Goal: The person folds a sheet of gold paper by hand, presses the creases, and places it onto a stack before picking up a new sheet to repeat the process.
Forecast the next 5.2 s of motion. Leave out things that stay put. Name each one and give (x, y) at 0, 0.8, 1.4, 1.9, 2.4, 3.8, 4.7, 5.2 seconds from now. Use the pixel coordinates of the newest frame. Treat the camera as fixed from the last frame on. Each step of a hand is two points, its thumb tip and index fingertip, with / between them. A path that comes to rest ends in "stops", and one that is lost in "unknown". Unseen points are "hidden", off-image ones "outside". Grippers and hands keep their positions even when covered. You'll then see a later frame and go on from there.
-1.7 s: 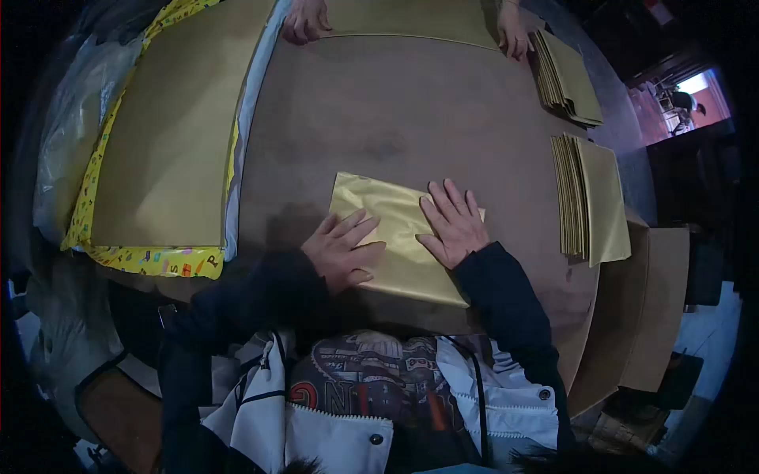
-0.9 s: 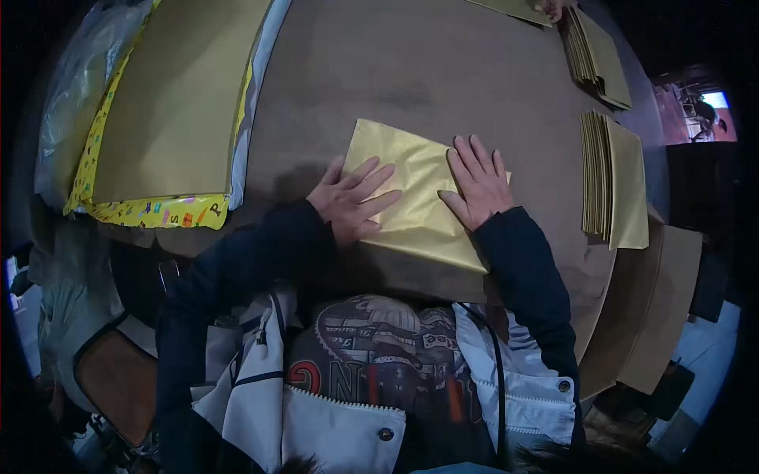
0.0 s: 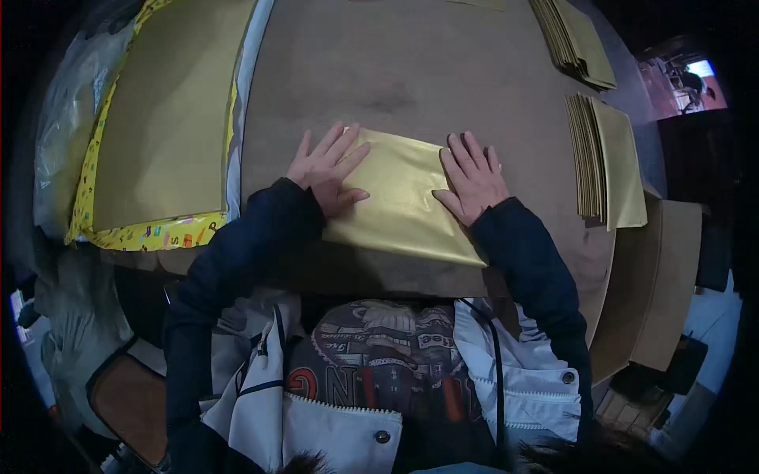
folded gold paper sheet: (403, 196) (433, 207) (452, 209) (447, 204) (464, 213) (425, 204) (438, 211) (429, 201)
left hand: (362, 193)/(364, 147) (365, 202)/(372, 155) (438, 267)/(452, 232) (462, 247)/(471, 211) (455, 257)/(469, 210) (342, 238)/(349, 200) (411, 199)/(415, 156) (363, 166)/(360, 122)
right hand: (437, 196)/(444, 152) (465, 292)/(478, 249) (497, 274)/(510, 247) (493, 266)/(510, 237) (443, 239)/(473, 192) (473, 252)/(484, 223) (421, 194)/(435, 152) (476, 189)/(500, 154)

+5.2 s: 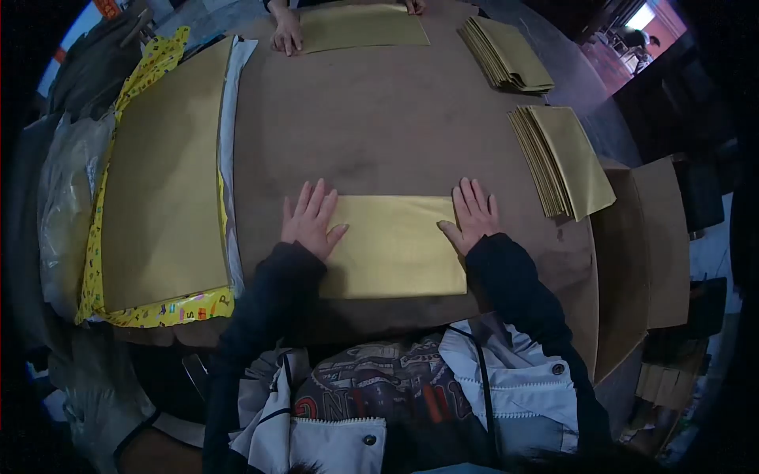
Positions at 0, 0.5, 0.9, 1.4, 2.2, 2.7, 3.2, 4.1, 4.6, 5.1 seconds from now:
folded gold paper sheet: (390, 245) (392, 239) (403, 227) (577, 108) (577, 149) (572, 152) (563, 158) stops
large gold paper sheet: (164, 184) (164, 184) (164, 184) (164, 184) (164, 184) (164, 184) (154, 201) (144, 215) stops
left hand: (341, 228)/(330, 191) (380, 292)/(392, 270) (374, 262)/(379, 249) (230, 210)/(223, 194) (204, 234)/(193, 213) (215, 276)/(200, 249) (205, 264)/(200, 261) (199, 277)/(193, 267) (203, 281)/(195, 263) (187, 265)/(188, 271)
right hand: (442, 225)/(457, 187) (445, 227)/(453, 201) (447, 269)/(439, 245) (643, 160)/(640, 140) (583, 182)/(583, 176) (530, 164)/(539, 150) (255, 240)/(240, 228) (208, 234)/(207, 230) (207, 233)/(208, 229) (205, 237)/(199, 227)

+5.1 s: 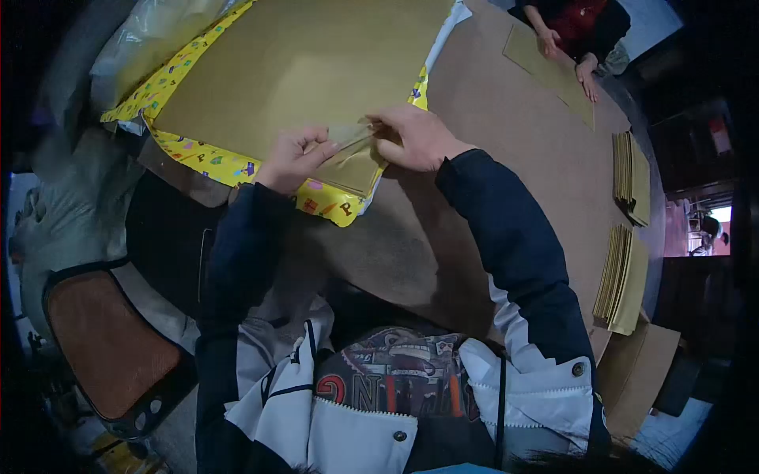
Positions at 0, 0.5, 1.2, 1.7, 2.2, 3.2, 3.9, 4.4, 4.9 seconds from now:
large gold paper sheet: (302, 65) (297, 95) (268, 133) (332, 114) (286, 111) (292, 87) (296, 82) stops
left hand: (333, 147)/(324, 153) (350, 181)/(346, 164) (341, 175)/(337, 158) (349, 171)/(343, 157) (339, 160)/(335, 158) (339, 157)/(335, 156) (339, 156)/(334, 159) (337, 154)/(333, 156) (333, 149)/(334, 146)
right hand: (378, 138)/(374, 123) (368, 133)/(378, 130) (371, 134)/(375, 125) (369, 136)/(374, 128) (380, 140)/(376, 129) (376, 139)/(371, 126) (371, 144)/(370, 126) (372, 146)/(371, 133) (366, 150)/(365, 141)

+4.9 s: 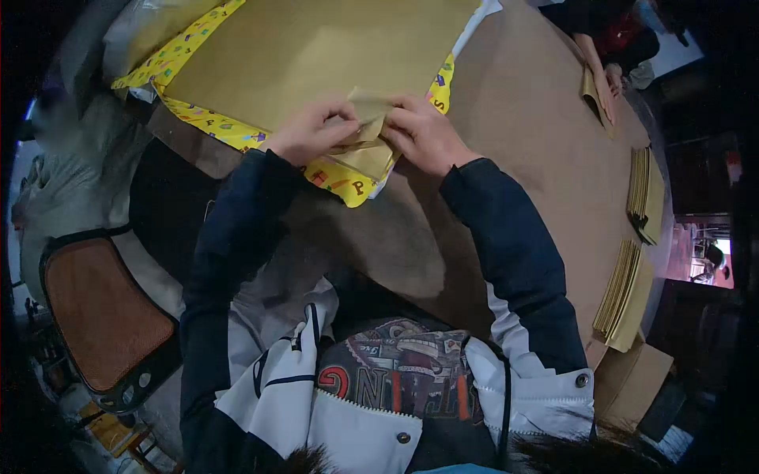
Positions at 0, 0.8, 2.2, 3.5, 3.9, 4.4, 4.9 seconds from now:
large gold paper sheet: (320, 50) (334, 31) (370, 104) (579, 167) (594, 172) (552, 219) (506, 219)
left hand: (352, 127)/(354, 125) (355, 116)/(357, 108) (277, 40)/(262, 35) unknown
right hand: (387, 131)/(387, 122) (404, 106)/(410, 91) (498, 114)/(499, 124) (727, 259)/(720, 245) (726, 239)/(727, 244) (713, 252)/(711, 256) (622, 220)/(623, 229)

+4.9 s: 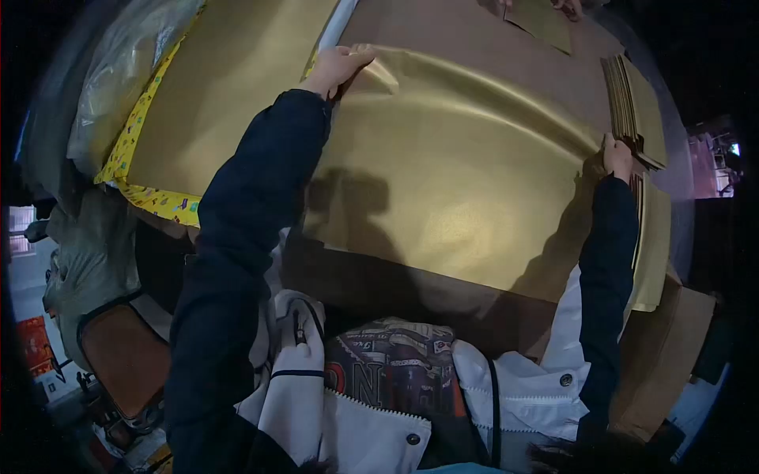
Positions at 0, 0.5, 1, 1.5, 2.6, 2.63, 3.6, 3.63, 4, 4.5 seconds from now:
large gold paper sheet: (457, 178) (464, 180) (478, 171) (479, 158) (491, 164) (490, 162) (494, 161) (494, 160) (494, 159) (491, 146)
left hand: (374, 49)/(367, 59) (366, 88)/(365, 92) (369, 77)/(371, 83) (370, 71)/(363, 81) (370, 72)/(368, 78) (371, 74)/(371, 81) (367, 75)/(359, 79) (368, 75)/(360, 80) (362, 83)/(362, 85) (360, 80)/(353, 84)
right hand: (608, 131)/(614, 142) (600, 137)/(603, 150) (597, 166)/(598, 177) (593, 165)/(596, 175) (596, 176)/(598, 186) (596, 174)/(598, 185) (593, 226)/(593, 234) (593, 225)/(594, 233) (599, 221)/(600, 229) (605, 204)/(604, 210)

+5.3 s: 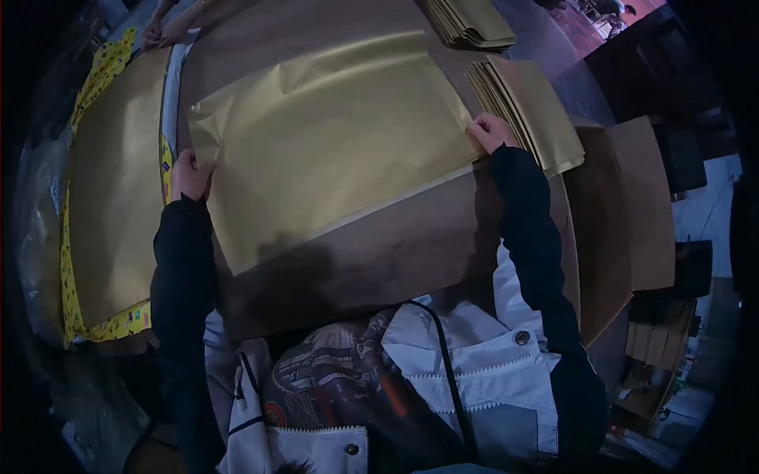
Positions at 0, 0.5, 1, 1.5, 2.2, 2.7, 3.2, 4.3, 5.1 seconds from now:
large gold paper sheet: (332, 145) (335, 145) (334, 147) (329, 148) (315, 147) (316, 146) (325, 148) (337, 142) (364, 131)
left hand: (209, 163)/(201, 156) (209, 168)/(199, 158) (210, 168)/(200, 160) (212, 166)/(202, 160) (214, 168)/(200, 160) (214, 167)/(200, 159) (212, 167)/(199, 159) (316, 197)/(320, 179) (357, 209)/(358, 170)
right hand: (469, 126)/(476, 128) (470, 133)/(477, 134) (472, 135)/(478, 134) (474, 132)/(480, 130) (479, 130)/(486, 130) (479, 129)/(487, 129) (475, 131)/(483, 128) (467, 134)/(472, 133) (351, 179)/(376, 143)

